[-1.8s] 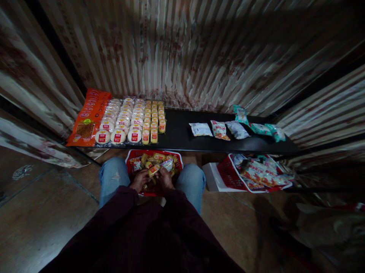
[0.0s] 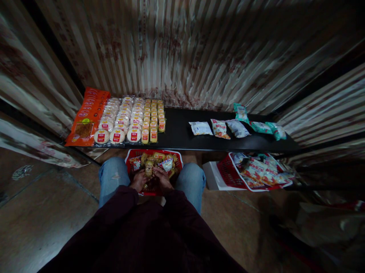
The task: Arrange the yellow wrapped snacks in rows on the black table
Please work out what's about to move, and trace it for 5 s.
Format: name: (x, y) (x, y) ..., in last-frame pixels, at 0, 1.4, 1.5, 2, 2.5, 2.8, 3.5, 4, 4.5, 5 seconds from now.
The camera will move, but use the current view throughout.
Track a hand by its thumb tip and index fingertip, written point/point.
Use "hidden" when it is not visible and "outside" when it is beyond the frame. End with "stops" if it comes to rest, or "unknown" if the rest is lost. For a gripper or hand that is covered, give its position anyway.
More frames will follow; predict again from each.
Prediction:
yellow wrapped snack: (149, 170) (157, 166) (159, 166) (166, 157) (168, 141) (166, 135) (164, 131) stops
left hand: (147, 172)/(148, 170) (155, 174)/(154, 168) (156, 174)/(156, 168) (160, 166)/(163, 158) (162, 153)/(165, 144) (162, 146)/(164, 138) (163, 143)/(164, 136) (164, 141)/(165, 136) (164, 140)/(164, 134) (164, 142)/(166, 136)
right hand: (154, 172)/(154, 169) (158, 171)/(159, 165) (159, 170)/(160, 165) (167, 162)/(167, 157) (169, 145)/(170, 140) (168, 139)/(169, 134) (166, 136)/(167, 131) (166, 136)/(166, 131) (165, 135)/(164, 128) (166, 138)/(167, 132)

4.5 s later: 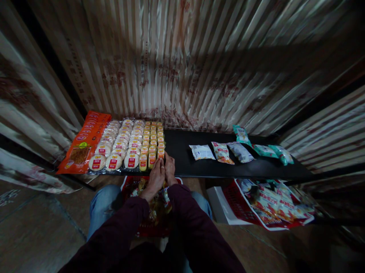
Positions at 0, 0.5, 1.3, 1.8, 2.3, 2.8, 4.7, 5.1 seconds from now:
yellow wrapped snack: hidden hidden (145, 198) (146, 201) (147, 206) (145, 206) (143, 206) (142, 205)
left hand: (162, 167)/(163, 159) (162, 170)/(164, 162) (143, 206)/(144, 202) (143, 204)/(143, 201) (142, 205)/(144, 205) (140, 202)/(142, 199) unknown
right hand: (163, 160)/(163, 152) (165, 163)/(166, 156) (152, 206)/(147, 198) (151, 206)/(149, 199) (146, 211)/(151, 195) (152, 204)/(153, 197) (150, 205)/(148, 200) (150, 205)/(148, 201)

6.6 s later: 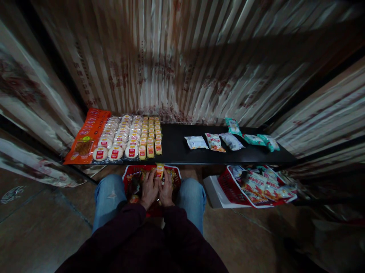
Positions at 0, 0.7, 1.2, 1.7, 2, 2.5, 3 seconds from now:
yellow wrapped snack: (160, 171) (162, 151) (159, 151) stops
left hand: (155, 178)/(156, 169) (159, 160)/(159, 153) (159, 159)/(159, 154) (159, 159)/(159, 154) (158, 162)/(159, 156) stops
right hand: (159, 178)/(163, 169) (162, 158)/(164, 151) (162, 156)/(162, 150) (161, 156)/(161, 149) (160, 157)/(163, 150) (160, 157)/(161, 149) (161, 158)/(163, 152)

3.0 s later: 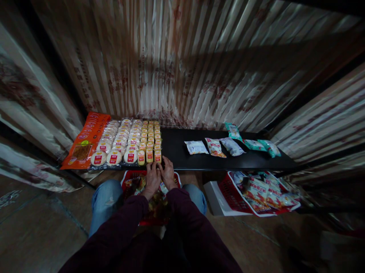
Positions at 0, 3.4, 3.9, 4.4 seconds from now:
left hand: (157, 169)/(158, 163) (147, 196)/(146, 193) (148, 202)/(148, 192) (145, 194)/(146, 196)
right hand: (160, 164)/(162, 157) (154, 194)/(153, 194) (155, 193)/(154, 192) (153, 193)/(153, 190)

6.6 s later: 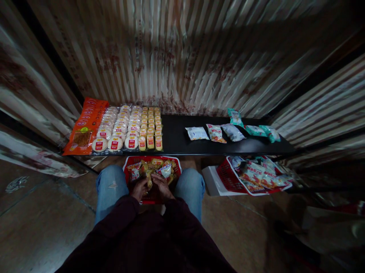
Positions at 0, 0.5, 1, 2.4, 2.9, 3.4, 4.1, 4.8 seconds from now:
yellow wrapped snack: (149, 179) (148, 179) (148, 180) (155, 170) (160, 164) (160, 154) (160, 147) (160, 145)
left hand: (148, 179)/(149, 179) (146, 179)/(149, 178) (148, 180)/(147, 179) (154, 175)/(153, 172) (158, 170)/(158, 166) (158, 161)/(157, 157) (157, 153)/(157, 149) (158, 151)/(157, 147)
right hand: (152, 179)/(152, 176) (153, 178)/(153, 175) (153, 178)/(152, 177) (157, 174)/(157, 169) (162, 169)/(163, 163) (163, 159)/(163, 153) (162, 151)/(162, 148) (162, 148)/(162, 146)

